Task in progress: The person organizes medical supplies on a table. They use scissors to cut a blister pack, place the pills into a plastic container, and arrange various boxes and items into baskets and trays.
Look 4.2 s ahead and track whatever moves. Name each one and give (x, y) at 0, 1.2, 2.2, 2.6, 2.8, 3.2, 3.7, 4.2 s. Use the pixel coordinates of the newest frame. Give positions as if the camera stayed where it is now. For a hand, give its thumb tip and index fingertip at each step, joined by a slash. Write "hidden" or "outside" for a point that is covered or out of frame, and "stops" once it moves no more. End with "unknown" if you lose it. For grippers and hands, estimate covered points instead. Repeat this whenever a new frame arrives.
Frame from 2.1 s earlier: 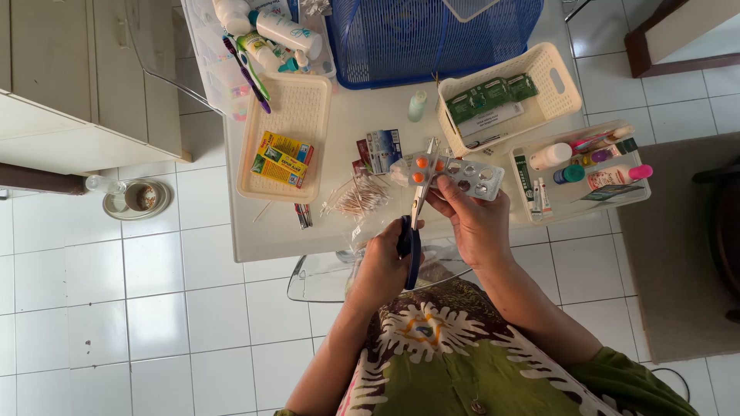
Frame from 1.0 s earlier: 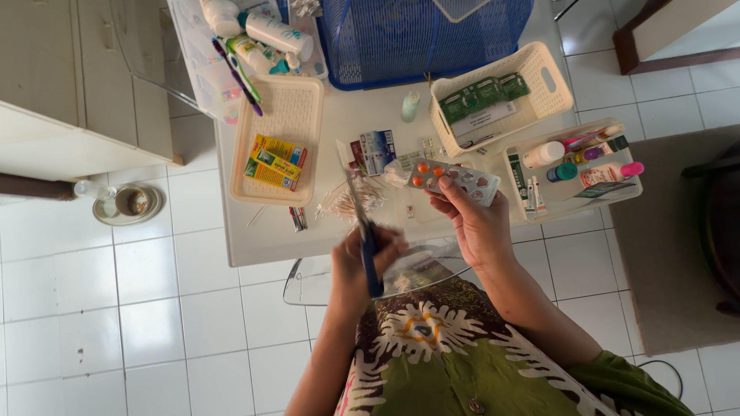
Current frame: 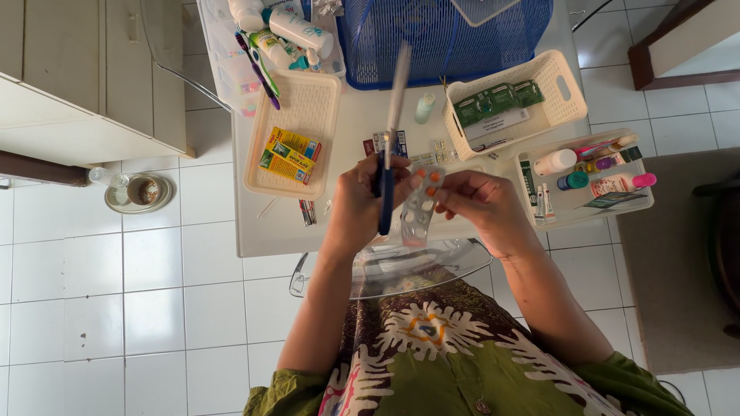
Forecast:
scissors with dark blue handles: (388, 150) (391, 218) (400, 255) (407, 260) (406, 257) (402, 259) (400, 257) (347, 245)
blister pack with orange pills: (422, 201) (435, 166) (437, 199) (441, 204) (446, 205) (445, 208) (443, 206) (438, 187)
left hand: (415, 180)/(404, 169) (381, 242)/(371, 227) (412, 264)/(397, 264) (418, 266)/(404, 267) (412, 261)/(396, 266) (402, 267)/(392, 263) (404, 265)/(395, 269) (361, 260)/(347, 253)
right hand: (442, 196)/(436, 189) (462, 171)/(463, 171) (465, 192)/(472, 190) (472, 200)/(469, 192) (483, 200)/(473, 181) (481, 204)/(476, 191) (472, 199)/(473, 185) (462, 183)/(464, 179)

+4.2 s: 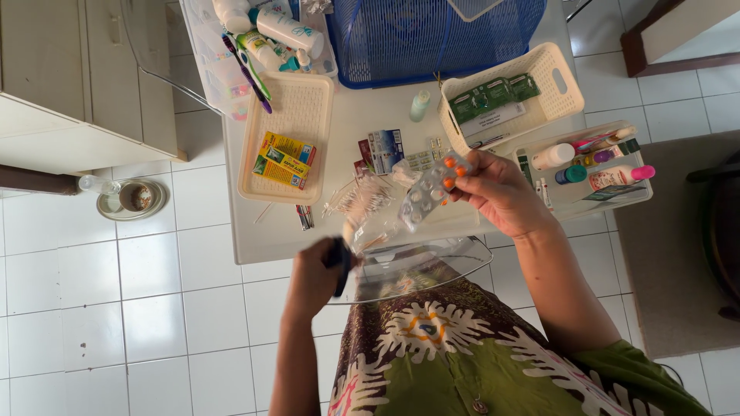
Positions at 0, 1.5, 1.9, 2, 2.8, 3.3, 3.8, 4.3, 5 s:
scissors with dark blue handles: (347, 245) (334, 140) (253, 152) (231, 132) (266, 57) (415, 169) (448, 141) (462, 143) (365, 152)
blister pack with orange pills: (439, 185) (375, 168) (496, 79) (456, 93) (376, 126) (484, 141) (542, 86) (512, 123) (512, 123)
empty silver blister pack piece: hidden (372, 205) (311, 207) (295, 171) hidden hidden hidden hidden hidden
left hand: (362, 260)/(347, 253) (369, 178)/(359, 172) (295, 186)/(286, 178) (275, 159)/(266, 158) (280, 71)/(290, 75) (410, 196)/(413, 193) (441, 175)/(442, 169) (457, 177)/(455, 171) (368, 171)/(355, 168)
right hand: (464, 181)/(466, 177) (383, 169)/(379, 175) (503, 89)/(498, 92) (470, 99)/(461, 100) (383, 132)/(378, 129) (491, 149)/(486, 141) (545, 91)/(542, 81) (527, 106)/(525, 101) (454, 206)/(450, 205)

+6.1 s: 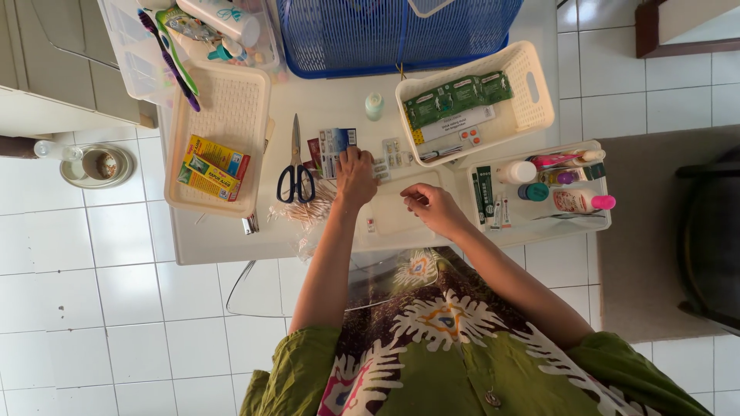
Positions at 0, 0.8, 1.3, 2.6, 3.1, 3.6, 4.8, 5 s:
silver blister pack with pale capsules: (378, 169) (390, 167) (440, 162) (424, 138) (498, 99) (497, 105) (491, 110) (491, 110)
small clear blister pack with white pills: (392, 153) (392, 153) (398, 152) (438, 127) (504, 95) (504, 101) hidden hidden
left hand: (377, 180)/(369, 161) (376, 178)/(368, 172) (399, 170)/(392, 128) (423, 137)/(417, 122) (497, 100)/(493, 86) (490, 104)/(482, 101) (459, 116)/(467, 116) (466, 115)/(472, 116)
right hand: (407, 200)/(404, 196) (406, 187)/(401, 177) (445, 174)/(444, 169) (460, 160)/(448, 150) (545, 114)/(542, 104) (547, 105)/(541, 100) (537, 103)/(529, 95) (533, 102)/(526, 96)

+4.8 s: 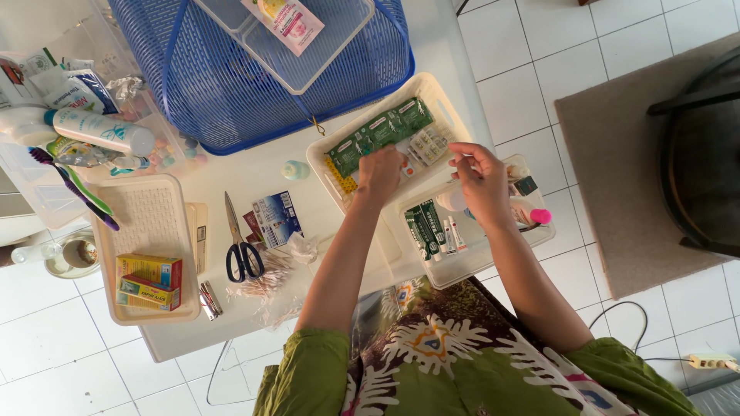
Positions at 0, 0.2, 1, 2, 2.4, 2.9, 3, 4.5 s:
red medicine sachets: (252, 226) (252, 226) (252, 226) (247, 218) (240, 255) (297, 288) (304, 285) (350, 146)
left hand: (396, 163)/(405, 159) (401, 161)/(410, 158) (253, 280)/(242, 275) (243, 218)/(242, 222) (233, 257)/(233, 254) (283, 309)/(273, 285) (297, 297)/(294, 278) (322, 221)/(320, 214)
right hand: (457, 156)/(449, 147) (454, 156)/(446, 149) (322, 273)/(316, 268) (329, 281)/(323, 277) (308, 275)/(303, 276) (319, 272)/(315, 258) (322, 273)/(319, 259) (364, 144)/(368, 136)

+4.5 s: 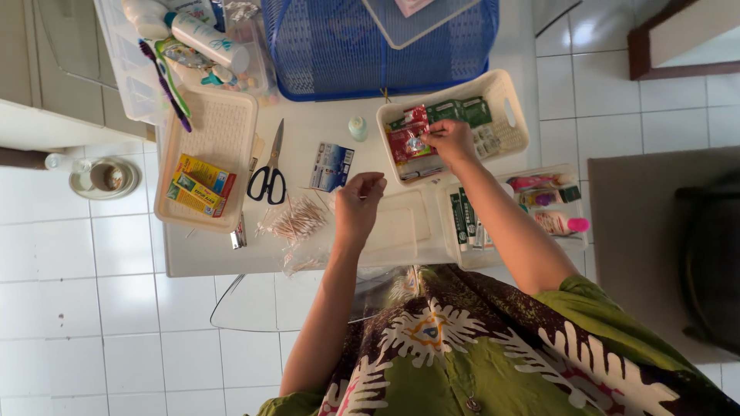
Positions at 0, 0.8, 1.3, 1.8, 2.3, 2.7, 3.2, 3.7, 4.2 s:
blue and white medicine packet: (332, 166) (334, 168) (358, 206) (361, 226) (397, 176) (389, 203) (370, 194) (428, 154) (427, 159)
left hand: (384, 181)/(382, 176) (337, 189)/(305, 165) (339, 214)/(339, 212) (338, 239)/(339, 230) (268, 201)/(271, 190) (297, 253)/(294, 248) (347, 212)/(345, 203) (409, 161)/(412, 153) (399, 169)/(408, 151)
right hand: (423, 137)/(428, 131) (417, 157)/(423, 152) (368, 218)/(367, 209) (378, 230)/(378, 225) (412, 197)/(414, 190) (404, 217)/(404, 209) (422, 203)/(416, 190) (444, 154)/(443, 139) (447, 159)/(444, 149)

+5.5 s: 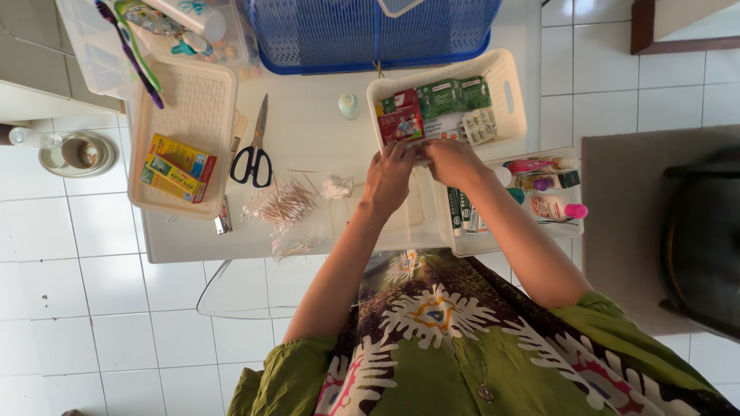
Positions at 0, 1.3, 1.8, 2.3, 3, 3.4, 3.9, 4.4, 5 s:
yellow medicine boxes: (178, 169) (178, 169) (178, 149) (276, 184) (301, 160) (312, 145) (299, 108) stops
cream plastic tray lid: (183, 139) (183, 139) (183, 139) (183, 139) (183, 139) (183, 139) (183, 152) (190, 211) (146, 255)
left hand: (400, 169)/(410, 153) (211, 239)/(219, 245) (202, 151)/(126, 157) (292, 223)/(227, 180) (282, 179)/(270, 164) (255, 196)/(254, 187) (173, 218)/(187, 224) (140, 286)/(154, 283) (124, 320)/(138, 314)
right hand: (430, 162)/(416, 151) (326, 223)/(324, 216) (303, 223)/(300, 218) (263, 200)/(259, 191) (298, 175)/(292, 170) (307, 146)/(308, 149) (288, 167)/(287, 157) (244, 156)/(238, 160) (167, 127)/(152, 118)

